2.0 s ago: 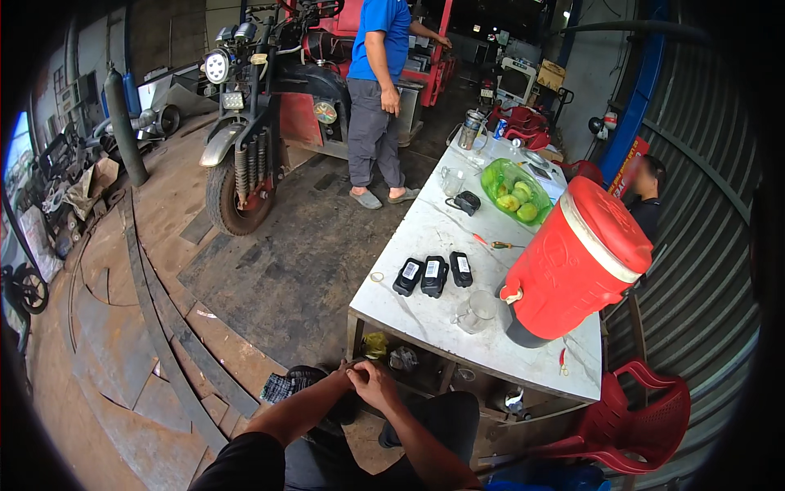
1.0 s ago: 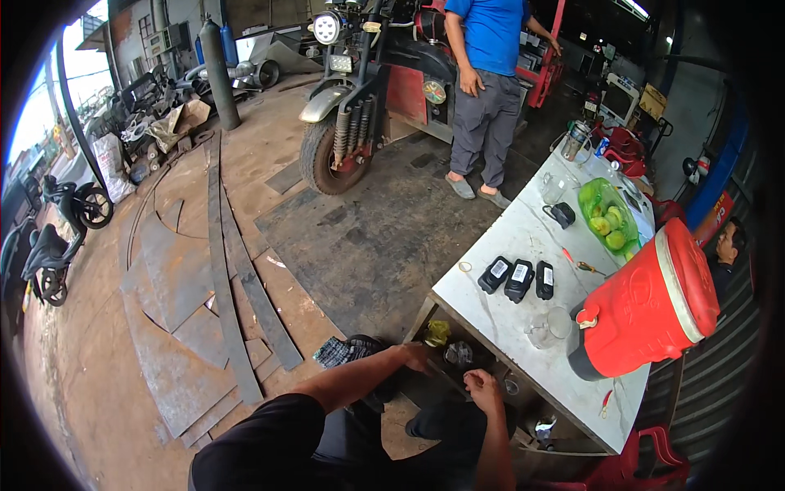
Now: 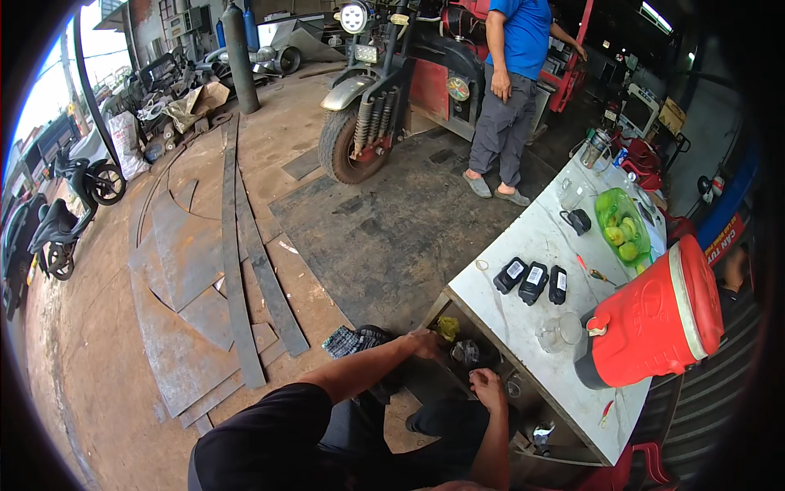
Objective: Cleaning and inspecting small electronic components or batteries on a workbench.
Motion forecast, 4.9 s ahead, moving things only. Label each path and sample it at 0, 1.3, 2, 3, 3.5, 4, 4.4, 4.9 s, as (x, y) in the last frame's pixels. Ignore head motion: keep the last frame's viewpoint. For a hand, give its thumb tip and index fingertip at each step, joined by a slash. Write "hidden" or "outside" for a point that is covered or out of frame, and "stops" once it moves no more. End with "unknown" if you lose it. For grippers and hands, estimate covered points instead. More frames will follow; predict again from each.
small black plastic case with barcode label: (510, 275) (510, 275) (510, 275) (503, 293) (467, 361) (470, 375) (467, 364) (469, 363)
left hand: (443, 363)/(442, 350) (440, 310)/(431, 303) (501, 281)/(495, 256) (485, 306)/(493, 286) (450, 356)/(461, 361) (454, 383)/(465, 372) (452, 378)/(468, 354) (456, 372)/(466, 349)
right hand: (474, 375)/(473, 375) (469, 369)/(470, 374) (466, 367)/(469, 372) (468, 368)/(466, 371) (496, 368)/(483, 364) (485, 374)/(483, 362) (489, 368)/(487, 356) (486, 371)/(487, 356)

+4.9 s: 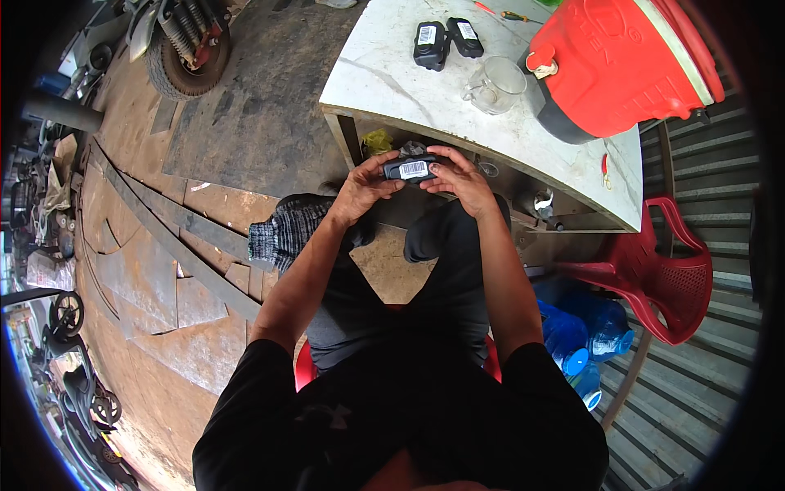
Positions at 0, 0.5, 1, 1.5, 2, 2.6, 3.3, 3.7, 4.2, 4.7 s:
left hand: (403, 187)/(399, 156) (404, 193)/(406, 163) (403, 188)/(400, 157) (401, 179)/(400, 161) (389, 172)/(391, 168) (391, 174)/(391, 172) (404, 188)/(402, 185) (407, 194)/(408, 184) (404, 197)/(406, 180) (403, 191)/(399, 159)
right hand: (435, 168)/(429, 151) (431, 167)/(425, 161) (432, 165)/(425, 160) (426, 178)/(424, 158) (429, 162)/(423, 185) (425, 164)/(425, 192) (417, 182)/(425, 183) (415, 184)/(428, 175) (417, 178)/(431, 168) (423, 181)/(427, 169)

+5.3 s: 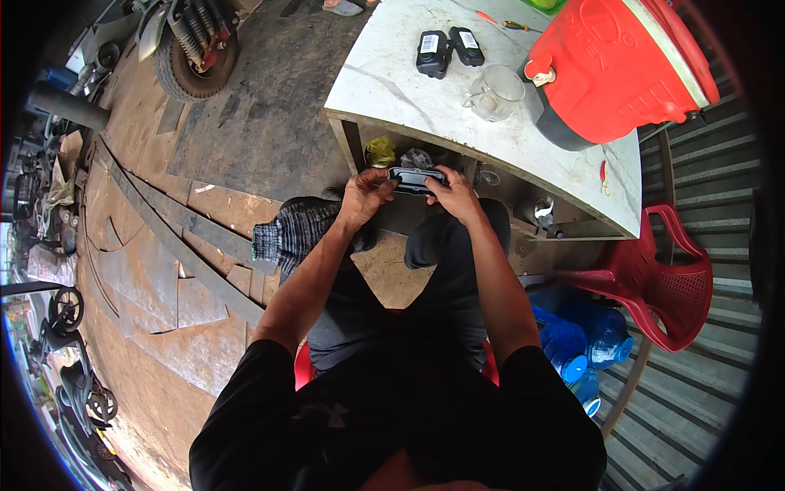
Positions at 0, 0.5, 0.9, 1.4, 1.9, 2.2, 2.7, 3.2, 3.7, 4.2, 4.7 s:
small black plastic case with barcode label: (416, 180) (411, 185) (402, 175) (399, 186) (407, 198) (406, 196) (395, 188) (402, 198) (401, 188) (403, 181) (406, 187)
left hand: (395, 184)/(394, 178) (397, 184)/(393, 182) (387, 177)/(389, 172) (389, 180)/(390, 190) (402, 181)/(402, 195) (402, 180)/(403, 197) (388, 169)/(389, 182) (402, 183)/(400, 194) (394, 177)/(390, 175) (396, 181)/(391, 181) (401, 185)/(390, 171)
right hand: (426, 180)/(431, 172) (421, 185)/(427, 175) (418, 187)/(423, 159) (412, 208)/(409, 197) (409, 208)/(406, 198) (409, 206)/(406, 198) (407, 202)/(409, 197) (404, 214)/(404, 193) (414, 192)/(411, 191) (417, 186)/(418, 174) (411, 204)/(414, 180)

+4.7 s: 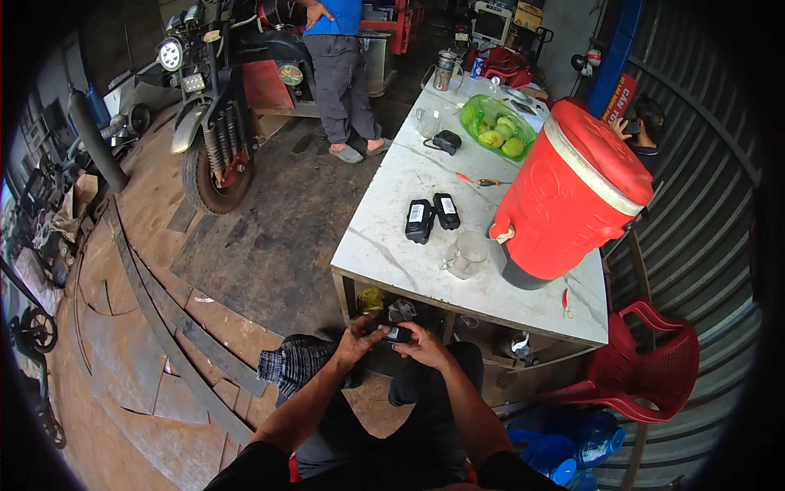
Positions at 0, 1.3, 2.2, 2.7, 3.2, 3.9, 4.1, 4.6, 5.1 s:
left hand: (387, 331)/(378, 318) (379, 357)/(384, 334) (380, 332)/(385, 324) (382, 338)/(387, 319) (381, 341)/(386, 324) stops
right hand: (396, 348)/(398, 327) (391, 354)/(392, 331) (392, 342)/(394, 322) (394, 339)/(395, 319) (394, 338)/(395, 321) (401, 333)/(400, 322) (401, 336)/(399, 324) (403, 333)/(402, 329) (406, 329)/(406, 325)

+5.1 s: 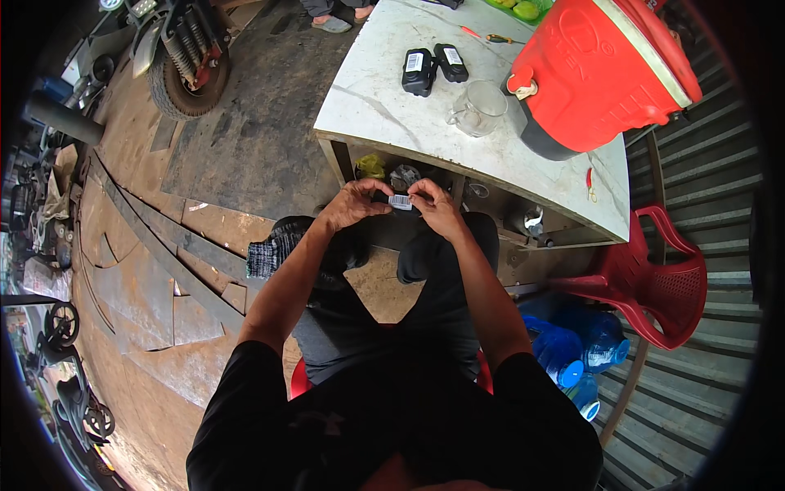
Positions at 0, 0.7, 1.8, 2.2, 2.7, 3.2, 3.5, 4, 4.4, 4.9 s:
small black plastic case with barcode label: (397, 201) (396, 202) (399, 202) (398, 203) (398, 207) (399, 204) (398, 204) (398, 201) (394, 185) (392, 189)
left hand: (389, 210)/(395, 196) (388, 210)/(392, 196) (387, 208)/(390, 195) (391, 215)/(394, 198) (388, 218)/(392, 201) (389, 211)/(394, 197) (390, 218)/(393, 197) (388, 215)/(388, 193) (385, 203)/(381, 183) (380, 200)/(383, 167)
right hand: (412, 198)/(411, 194) (409, 203)/(405, 198) (403, 216)/(406, 194) (404, 217)/(408, 194) (403, 219)/(403, 199) (404, 219)/(404, 195) (403, 219)/(405, 195) (403, 215)/(416, 193) (412, 200)/(427, 186) (415, 199)/(419, 181)

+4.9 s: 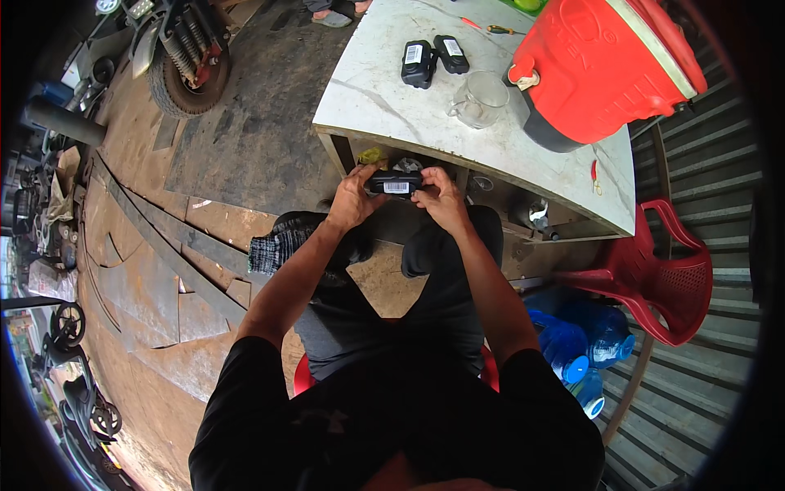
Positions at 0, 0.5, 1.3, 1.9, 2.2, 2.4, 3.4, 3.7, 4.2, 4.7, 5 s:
left hand: (383, 194)/(385, 160) (391, 196)/(390, 174) (391, 195)/(389, 184) (394, 195)/(393, 179) (393, 207)/(396, 176) (392, 205)/(396, 190) (384, 204)/(390, 189) (388, 204)/(389, 190) (389, 203)/(387, 190) (386, 204)/(384, 190) (387, 200)/(384, 185)
right hand: (418, 193)/(422, 175) (416, 192)/(422, 170) (411, 199)/(414, 180) (409, 201)/(417, 185) (409, 202)/(415, 188) (408, 206)/(413, 192) (408, 201)/(413, 190) stops

